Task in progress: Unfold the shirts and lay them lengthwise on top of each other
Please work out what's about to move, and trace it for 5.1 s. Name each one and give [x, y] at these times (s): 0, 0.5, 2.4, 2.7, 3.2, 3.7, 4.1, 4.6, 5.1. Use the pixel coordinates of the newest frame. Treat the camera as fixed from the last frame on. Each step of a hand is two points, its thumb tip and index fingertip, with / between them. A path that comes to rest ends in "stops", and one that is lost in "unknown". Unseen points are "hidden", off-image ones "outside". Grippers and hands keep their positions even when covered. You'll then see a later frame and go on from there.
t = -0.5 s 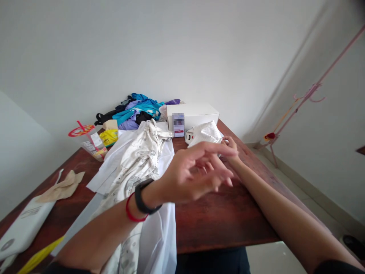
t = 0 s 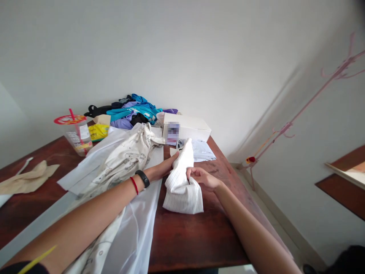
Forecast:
white pinstriped collared shirt: [182, 185] [179, 184] [191, 181] [192, 183] [191, 183] [181, 163] [164, 171] [163, 173] [160, 173]
right hand: [190, 179]/[189, 177] [196, 159]/[195, 166] [204, 158]/[205, 153] [191, 170]/[196, 156] [199, 163]/[201, 166] [223, 151]/[224, 154] [208, 153]/[211, 160] [184, 178]/[184, 160] [190, 172]/[183, 165]

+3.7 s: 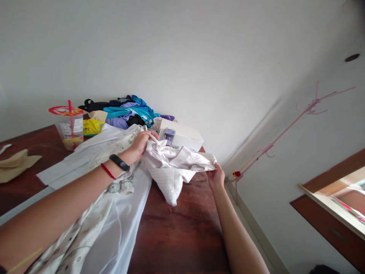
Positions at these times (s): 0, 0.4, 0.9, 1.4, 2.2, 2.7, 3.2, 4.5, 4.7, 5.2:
white pinstriped collared shirt: [173, 169] [156, 175] [154, 177] [151, 177] [149, 183] [152, 184] [144, 183] [148, 210] [149, 208] [148, 213]
left hand: [154, 141]/[158, 141] [150, 146]/[156, 148] [144, 175]/[150, 156] [146, 162]/[147, 161] [168, 172]/[151, 175] [151, 190]/[153, 165] [164, 163]/[152, 165] [183, 170]/[189, 177] [177, 166]/[183, 172] [177, 172]/[184, 176]
right hand: [213, 162]/[214, 165] [200, 163]/[201, 169] [173, 185]/[176, 167] [180, 179]/[175, 172] [183, 170]/[177, 172] [176, 181]/[177, 173] [177, 182]/[176, 172] [197, 163]/[197, 174] [190, 169]/[189, 175] [180, 176]/[180, 177]

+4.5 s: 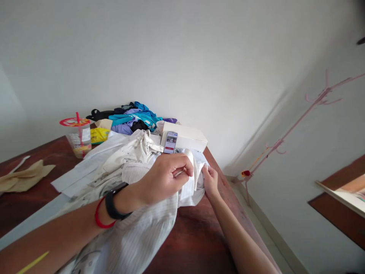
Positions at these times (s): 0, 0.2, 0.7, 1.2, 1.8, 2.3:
left hand: [185, 171]/[191, 178] [180, 168]/[186, 174] [181, 174]/[187, 178] [172, 175]/[169, 161] [168, 185]/[173, 175] [172, 177]/[172, 175]
right hand: [201, 164]/[202, 175] [194, 170]/[194, 177] [185, 178]/[185, 179] [202, 169]/[195, 167] [207, 163]/[198, 164] [184, 185]/[183, 180]

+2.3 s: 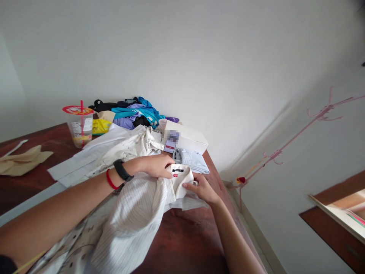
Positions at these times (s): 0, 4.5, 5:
white pinstriped collared shirt: [145, 209] [223, 226] [108, 204]
right hand: [183, 185]/[182, 181] [249, 110]/[235, 121] [175, 108]/[179, 109]

